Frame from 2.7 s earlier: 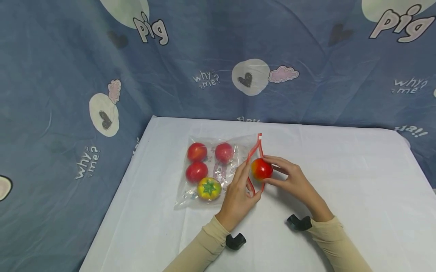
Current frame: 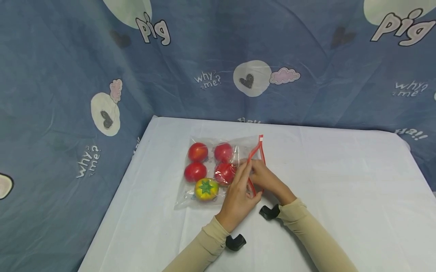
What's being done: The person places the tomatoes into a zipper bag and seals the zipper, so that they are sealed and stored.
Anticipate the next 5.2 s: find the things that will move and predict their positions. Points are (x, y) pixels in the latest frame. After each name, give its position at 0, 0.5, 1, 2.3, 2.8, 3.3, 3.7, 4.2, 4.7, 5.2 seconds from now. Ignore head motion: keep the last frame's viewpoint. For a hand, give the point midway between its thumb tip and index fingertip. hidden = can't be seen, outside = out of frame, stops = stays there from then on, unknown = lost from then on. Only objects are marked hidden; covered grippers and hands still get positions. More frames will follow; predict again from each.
left hand: (250, 176) (250, 176) (250, 176) (254, 176) (254, 174) (247, 160) (245, 143) (245, 135) (248, 134) (251, 131)
right hand: (231, 169) (232, 172) (232, 172) (249, 180) (256, 184) (259, 202) (258, 204) (258, 208) stops

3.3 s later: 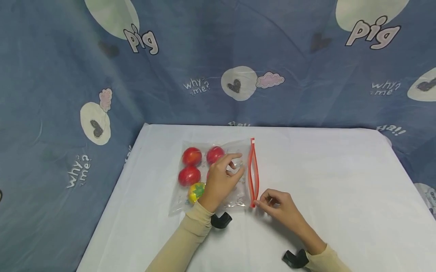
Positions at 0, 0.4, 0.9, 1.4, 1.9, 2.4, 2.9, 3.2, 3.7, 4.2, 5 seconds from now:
red tomato: (218, 177) (218, 177) (218, 177) (218, 177) (218, 177) (218, 177) (216, 177) (218, 182) (235, 188) (242, 189) (243, 190)
clear zipper bag with red seal: (215, 176) (219, 177) (219, 177) (219, 177) (219, 176) (219, 177) (219, 176) (222, 182) (235, 190) (237, 194) (238, 193)
left hand: (237, 162) (235, 146) (235, 138) (238, 136) (241, 134) (241, 140) (231, 135) (221, 133) (207, 141) (196, 152) (192, 149)
right hand: (252, 203) (251, 205) (251, 209) (249, 210) (248, 209) (246, 207) (253, 204) (261, 196) (276, 171) (273, 152) (271, 149)

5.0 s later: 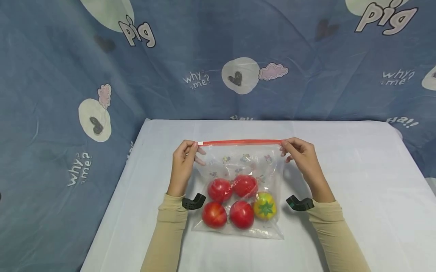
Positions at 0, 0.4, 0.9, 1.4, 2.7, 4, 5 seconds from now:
right hand: (274, 144) (274, 143) (266, 137) (225, 141) (198, 146) (203, 147) (209, 147)

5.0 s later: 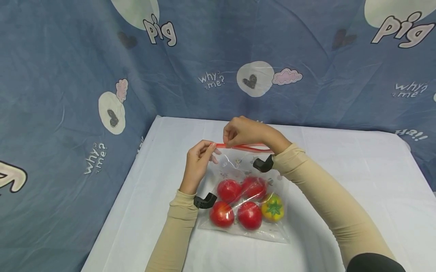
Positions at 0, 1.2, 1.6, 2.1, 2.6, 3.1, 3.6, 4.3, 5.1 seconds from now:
right hand: (221, 146) (232, 146) (238, 146) (246, 147) (255, 147) (263, 147) (271, 147) (276, 147) (268, 145)

